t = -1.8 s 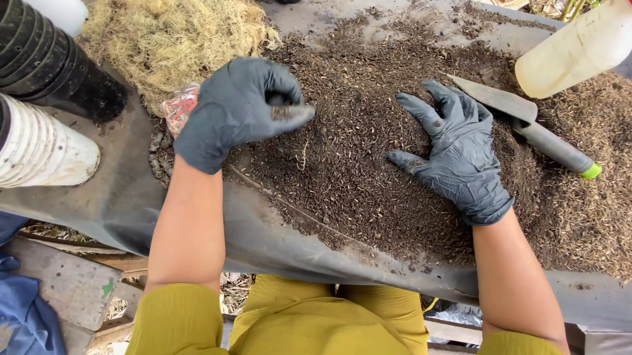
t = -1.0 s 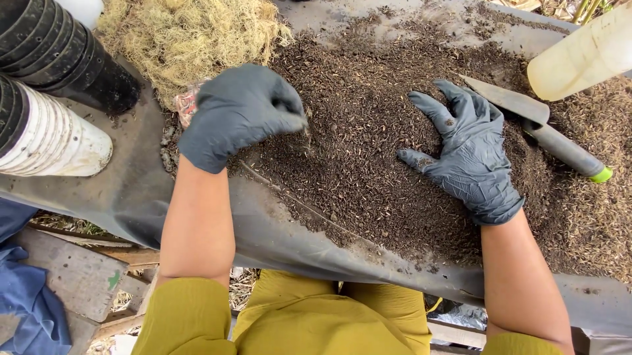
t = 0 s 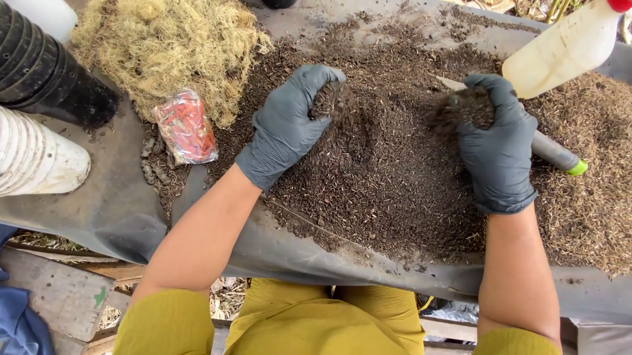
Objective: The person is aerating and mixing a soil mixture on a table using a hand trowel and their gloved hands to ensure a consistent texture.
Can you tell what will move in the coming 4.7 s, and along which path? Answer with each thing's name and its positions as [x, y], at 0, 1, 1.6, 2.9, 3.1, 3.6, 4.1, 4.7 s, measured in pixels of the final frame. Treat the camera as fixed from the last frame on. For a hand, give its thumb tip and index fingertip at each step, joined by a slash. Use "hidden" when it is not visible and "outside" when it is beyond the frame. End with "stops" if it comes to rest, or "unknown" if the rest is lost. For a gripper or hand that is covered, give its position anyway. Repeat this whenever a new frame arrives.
dark soil mixture: [387, 150] [386, 154] [381, 154] [372, 153] [374, 153] [381, 154] stops
left hand: [330, 107]/[342, 77] [328, 101]/[322, 99] [351, 153]/[364, 112] [326, 90]/[340, 73] [327, 92]/[335, 69] [334, 134]/[347, 101] [330, 112]/[325, 98] [358, 177]/[353, 78]
right hand: [450, 102]/[460, 84] [449, 116]/[439, 112] [403, 162]/[386, 126] [421, 109]/[409, 86] [409, 142]/[408, 111] [449, 133]/[426, 109] [474, 111]/[475, 101] [407, 142]/[426, 90]

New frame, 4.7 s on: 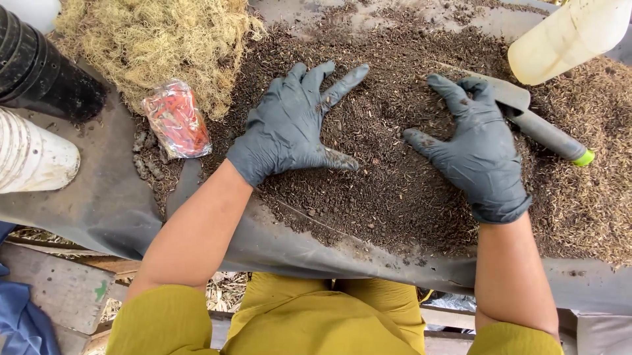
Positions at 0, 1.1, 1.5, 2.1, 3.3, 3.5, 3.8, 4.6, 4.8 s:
grey hand trowel with green tip: [516, 107] [516, 107] [516, 107] [516, 107] [516, 107] [516, 107] [521, 102] [459, 44] [447, 51]
left hand: [356, 170]/[350, 66] [346, 118]/[339, 84] [367, 149]/[361, 74] [343, 96]/[337, 51] [340, 86]/[343, 52] [339, 87]/[339, 58] [338, 87]/[338, 68] [333, 90]/[332, 67] [335, 88]/[329, 51]
right hand: [407, 134]/[427, 78] [448, 102]/[441, 120] [404, 147]/[428, 81] [421, 110]/[427, 78] [466, 101]/[471, 97] [513, 106]/[519, 82] [508, 107]/[542, 109] [464, 51]/[471, 50] [462, 75]/[452, 65]

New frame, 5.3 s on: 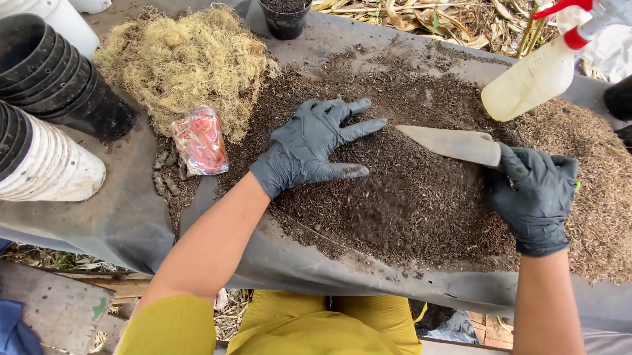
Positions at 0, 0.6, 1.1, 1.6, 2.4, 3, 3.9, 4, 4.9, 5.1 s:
grey hand trowel with green tip: [486, 153] [489, 123] [501, 133] stops
left hand: [365, 172]/[383, 119] [350, 146]/[357, 119] [349, 139]/[355, 125] [339, 133]/[355, 111] [358, 130]/[356, 118] [380, 109]/[356, 119] [386, 115]/[367, 87] [372, 124]/[362, 88] [397, 197]/[375, 69] [410, 153]/[391, 61]
right hand: [485, 162]/[491, 145] [499, 130]/[513, 109] [410, 143]/[411, 106] [408, 118]/[416, 106] [409, 124]/[412, 116] [414, 117]/[411, 113] [409, 112]/[405, 101] [420, 130]/[419, 106] [384, 177]/[427, 99] [396, 140]/[418, 84]

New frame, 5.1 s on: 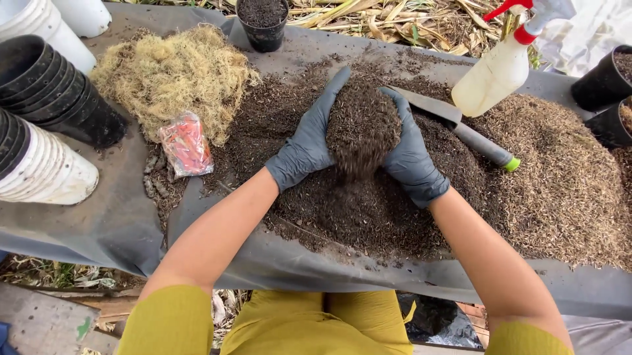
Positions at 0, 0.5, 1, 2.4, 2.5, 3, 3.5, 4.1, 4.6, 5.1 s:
grey hand trowel with green tip: [451, 120] [451, 120] [451, 120] [451, 120] [451, 120] [451, 120] [454, 117] [419, 67] [402, 78] [452, 80]
dark soil mixture: [361, 160] [370, 141] [359, 165] [369, 157] [368, 160] [358, 162] [354, 157] [354, 157] [354, 163] [361, 160]
left hand: [372, 143]/[348, 61] [364, 66]/[371, 31] [324, 163]/[316, 76] [344, 121]/[345, 65] [346, 115]/[346, 63] [314, 112]/[319, 113] [298, 98]/[304, 95] [291, 98]/[299, 94] [292, 99]/[300, 96] [298, 100]/[305, 98]
right hand: [364, 135]/[381, 83] [381, 77]/[389, 53] [386, 169]/[391, 101] [401, 79]/[410, 98] [390, 79]/[391, 83] [396, 115]/[389, 104] [445, 129]/[461, 121] [408, 70]/[431, 77] [395, 92]/[399, 88] [442, 80]/[465, 85]

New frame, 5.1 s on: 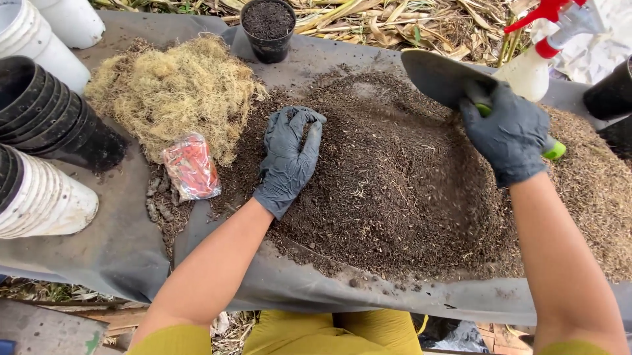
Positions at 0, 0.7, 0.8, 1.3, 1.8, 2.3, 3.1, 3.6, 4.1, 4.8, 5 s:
grey hand trowel with green tip: [474, 96] [359, 88] [361, 89] [474, 105] [461, 109] [411, 81] [429, 121] [484, 176] [456, 157] stops
dark soil mixture: [380, 182] [366, 186] [369, 184] [380, 184] [385, 183] [368, 184] [372, 189] [378, 185] stops
left hand: [315, 122]/[322, 119] [291, 110]/[279, 85] [289, 111]/[279, 83] [299, 114]/[302, 87] [300, 115]/[303, 90] [300, 110]/[295, 88] [302, 117]/[298, 86] [310, 119]/[317, 100] [363, 187]/[359, 173] [364, 181]/[365, 180] [371, 213]/[372, 215]
right hand: [462, 96]/[485, 99] [371, 75]/[393, 74] [379, 79]/[402, 79] [459, 108]/[481, 117] [443, 112]/[455, 125] [404, 85]/[423, 92] [419, 125]/[434, 122] [470, 175]/[491, 182] [446, 162]/[455, 153] [448, 164]/[455, 159] [448, 163]/[456, 161]

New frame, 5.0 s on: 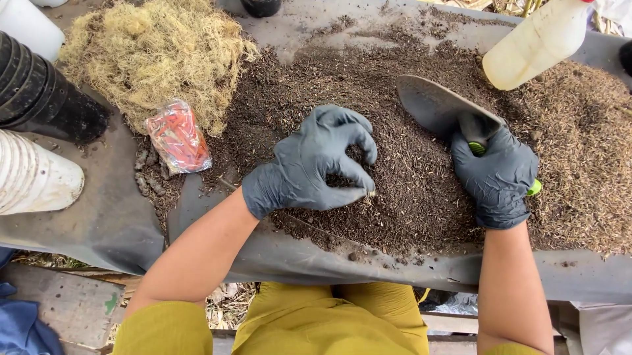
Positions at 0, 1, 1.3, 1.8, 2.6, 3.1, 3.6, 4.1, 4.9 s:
grey hand trowel with green tip: [470, 126] [471, 125] [471, 125] [490, 131] [484, 196] [420, 237] [384, 231] [503, 196] [529, 101]
left hand: [370, 186]/[371, 189] [302, 88]/[287, 57] [286, 67]/[259, 21] [363, 169]/[364, 93] [290, 79]/[274, 56] [306, 88]/[316, 68] [293, 75]/[308, 82] [301, 83]/[320, 76] [306, 81]/[324, 80]
right hand: [460, 130]/[469, 127] [461, 129]/[470, 125] [462, 131]/[466, 126] [475, 134]/[494, 135] [460, 183]/[485, 187] [407, 226]/[427, 213] [369, 234]/[393, 211] [470, 182]/[507, 176] [503, 90]/[532, 110]

